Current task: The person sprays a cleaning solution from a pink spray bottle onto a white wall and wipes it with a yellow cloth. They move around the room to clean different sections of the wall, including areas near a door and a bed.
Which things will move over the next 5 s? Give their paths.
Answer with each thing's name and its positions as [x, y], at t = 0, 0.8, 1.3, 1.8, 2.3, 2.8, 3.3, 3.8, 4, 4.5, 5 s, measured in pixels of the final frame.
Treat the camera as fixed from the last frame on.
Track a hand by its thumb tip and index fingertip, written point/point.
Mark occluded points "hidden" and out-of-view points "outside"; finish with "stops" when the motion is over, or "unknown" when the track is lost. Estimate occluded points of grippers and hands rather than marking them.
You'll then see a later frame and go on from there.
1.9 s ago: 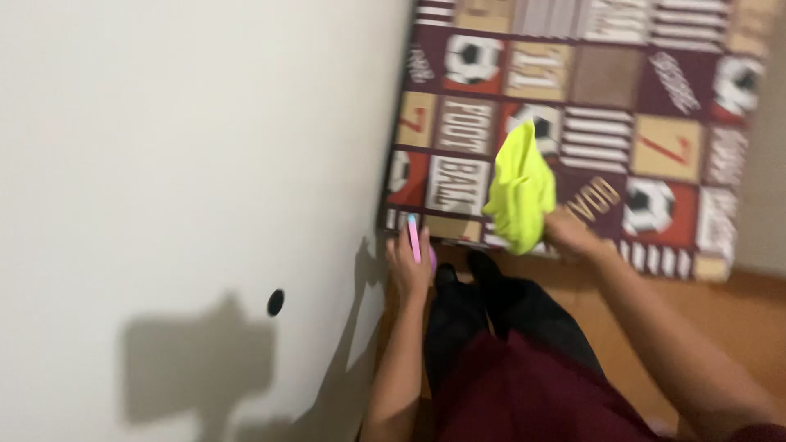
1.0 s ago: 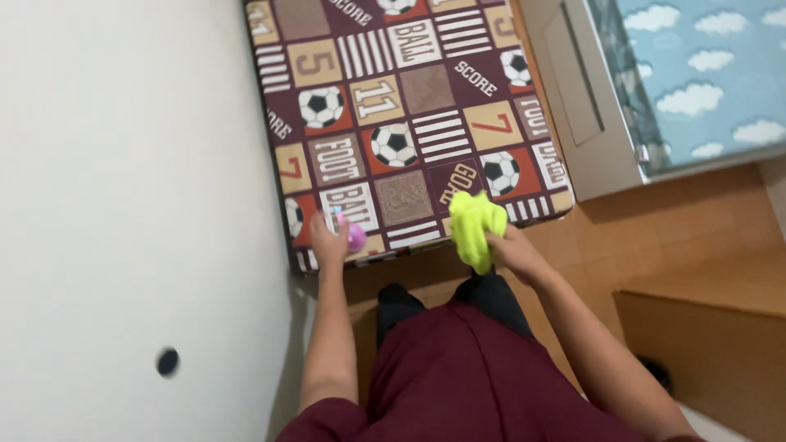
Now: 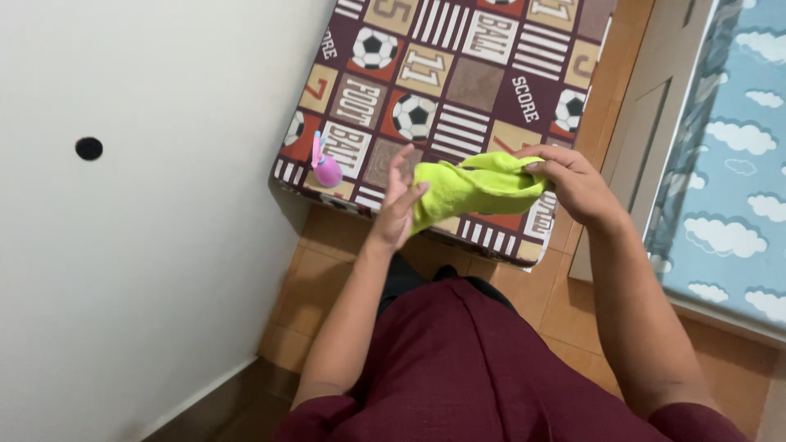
yellow cloth: [476, 187] [486, 187] [455, 179] [481, 187] [489, 192] [494, 196] [505, 205] [471, 167] [451, 155] [449, 162] [463, 176]
left hand: [434, 188]/[414, 145] [462, 180]/[465, 169] [469, 153]/[462, 153] [456, 176]/[458, 169] [471, 173]/[477, 173] [508, 175]/[502, 162] [508, 165]/[513, 147] [476, 118]/[478, 112] [430, 110]/[429, 104] [381, 105]/[386, 100] [388, 133]/[391, 127]
right hand: [530, 165]/[513, 161] [534, 152]/[514, 145] [463, 172]/[473, 136] [489, 145]/[494, 117] [502, 139]/[505, 125] [515, 155]/[507, 148] [528, 169]/[516, 152] [495, 167]/[499, 144] [510, 175]/[498, 171] [530, 181]/[525, 168] [562, 152]/[559, 142]

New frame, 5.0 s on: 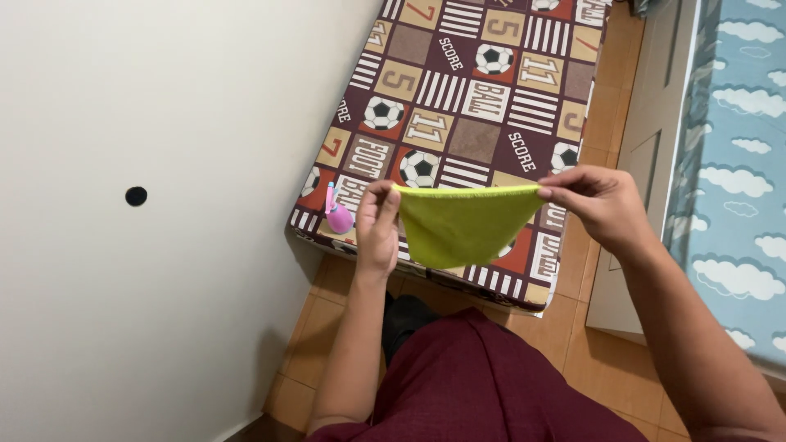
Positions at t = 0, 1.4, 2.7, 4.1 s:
yellow cloth: [463, 222] [480, 195] [477, 200] [474, 208]
left hand: [391, 194]/[394, 188] [441, 213]/[441, 214] [432, 207]/[441, 204] [402, 186]/[430, 193]
right hand: [548, 190]/[544, 182] [522, 202]/[529, 208] [525, 184]/[510, 195] [539, 166]/[507, 184]

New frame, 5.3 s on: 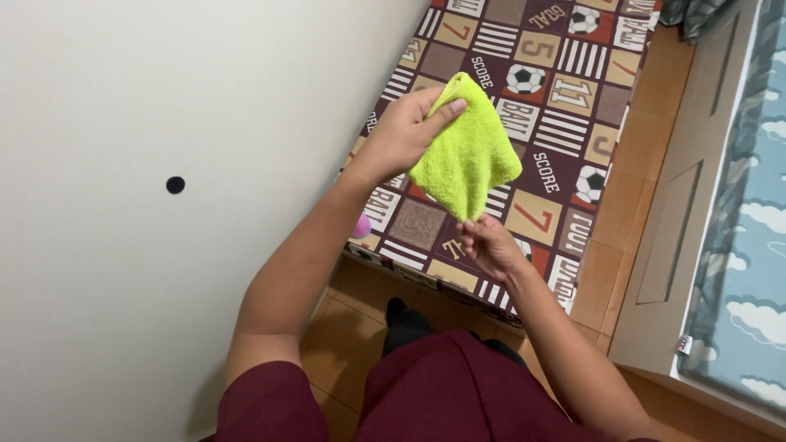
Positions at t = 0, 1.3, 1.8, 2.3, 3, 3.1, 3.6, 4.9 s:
yellow cloth: [465, 147] [338, 249] [330, 260] [347, 293] [332, 295] [332, 295] [339, 293] [352, 249]
brown wooden door with metal knob: [275, 394] [275, 394] [275, 394] outside outside outside [72, 380] outside
left hand: [463, 107]/[468, 116] [244, 363]/[257, 353] outside outside outside [156, 440]/[173, 398] [168, 362]/[142, 372] [102, 202]/[73, 194]
right hand: [467, 219]/[464, 219] [336, 232]/[329, 239] [320, 243]/[320, 248] [336, 276]/[336, 282] [324, 281]/[324, 282] [328, 281]/[327, 283] [332, 280]/[331, 275] [351, 234]/[351, 237]

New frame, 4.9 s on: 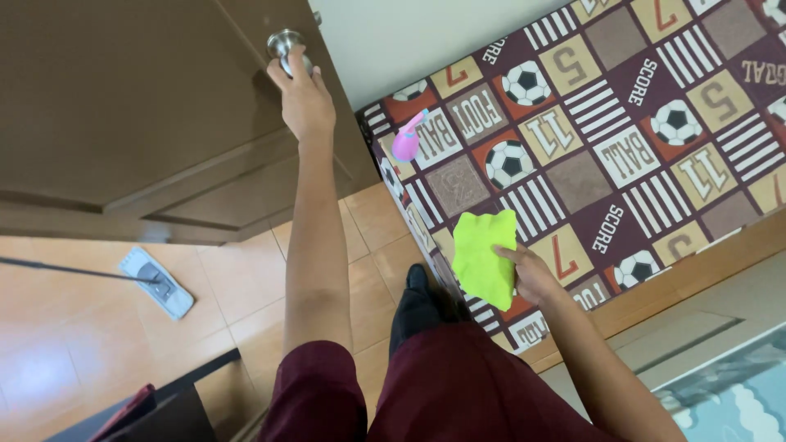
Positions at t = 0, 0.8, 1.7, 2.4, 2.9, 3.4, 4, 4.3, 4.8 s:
pink spray bottle: [408, 140] [408, 140] [487, 133] outside outside outside outside outside outside
yellow cloth: [485, 257] [482, 264] [512, 193] [562, 10] outside outside outside outside outside
brown wooden door with metal knob: [160, 123] outside stops
left hand: [314, 69]/[299, 47] [419, 162]/[393, 132] [480, 121]/[461, 129] outside outside outside outside outside outside
right hand: [498, 247]/[488, 242] [497, 256]/[488, 253] [521, 184]/[504, 178] outside outside outside outside outside outside

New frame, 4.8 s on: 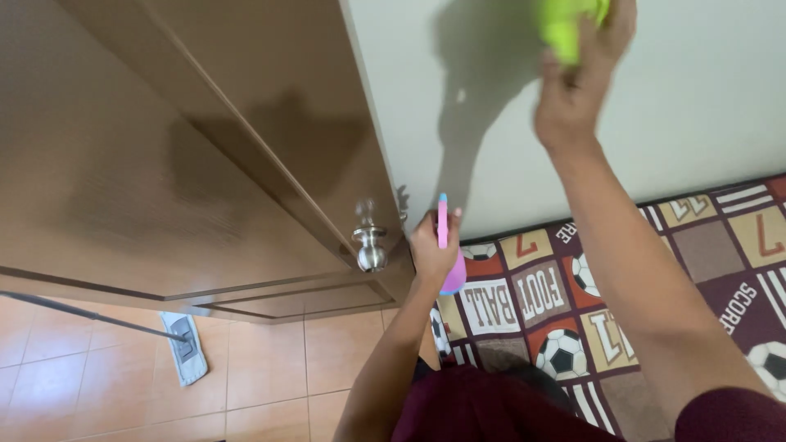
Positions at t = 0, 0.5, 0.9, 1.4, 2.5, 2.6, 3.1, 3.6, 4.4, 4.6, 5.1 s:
pink spray bottle: [450, 255] [412, 339] [426, 280] [455, 262] [420, 287] [438, 261] [521, 185] [474, 244] outside outside outside
yellow cloth: [569, 25] [431, 214] [480, 278] [653, 74] [528, 250] [553, 239] outside [537, 165] outside outside outside
left hand: [457, 209]/[446, 221] [420, 301]/[416, 304] [442, 240]/[432, 244] [467, 221]/[461, 229] [431, 254]/[426, 252] [454, 227]/[449, 223] [544, 131]/[534, 149] [490, 200]/[485, 204] outside outside outside
right hand: [551, 50]/[582, 13] [443, 232]/[423, 224] [491, 264]/[483, 254] [629, 94]/[716, 48] [548, 244]/[547, 239] [575, 233]/[569, 226] outside [516, 172]/[527, 156] outside outside outside

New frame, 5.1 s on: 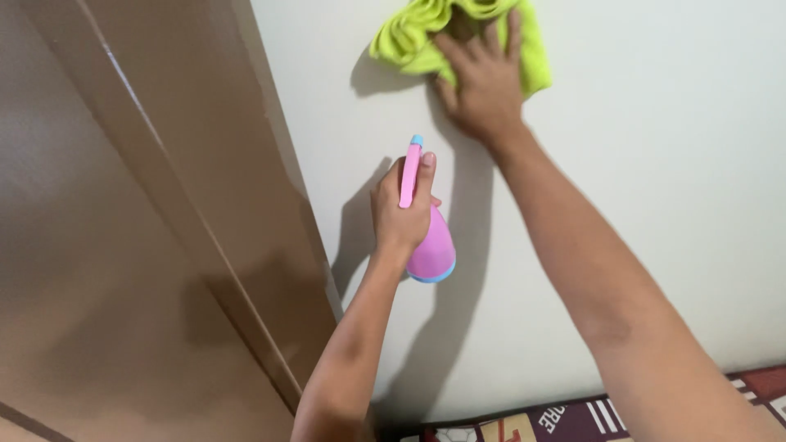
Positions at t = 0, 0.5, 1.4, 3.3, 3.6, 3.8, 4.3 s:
pink spray bottle: [426, 226] [448, 201] [457, 187] [480, 124] [477, 132] [470, 141] [476, 143]
yellow cloth: [457, 39] outside outside hidden outside outside outside
left hand: [431, 155]/[431, 176] [437, 133]/[442, 137] [440, 114]/[451, 128] [463, 21]/[475, 35] [464, 41]/[470, 44] [456, 43]/[465, 56] [459, 52]/[469, 66]
right hand: [441, 73]/[446, 31] outside outside unknown

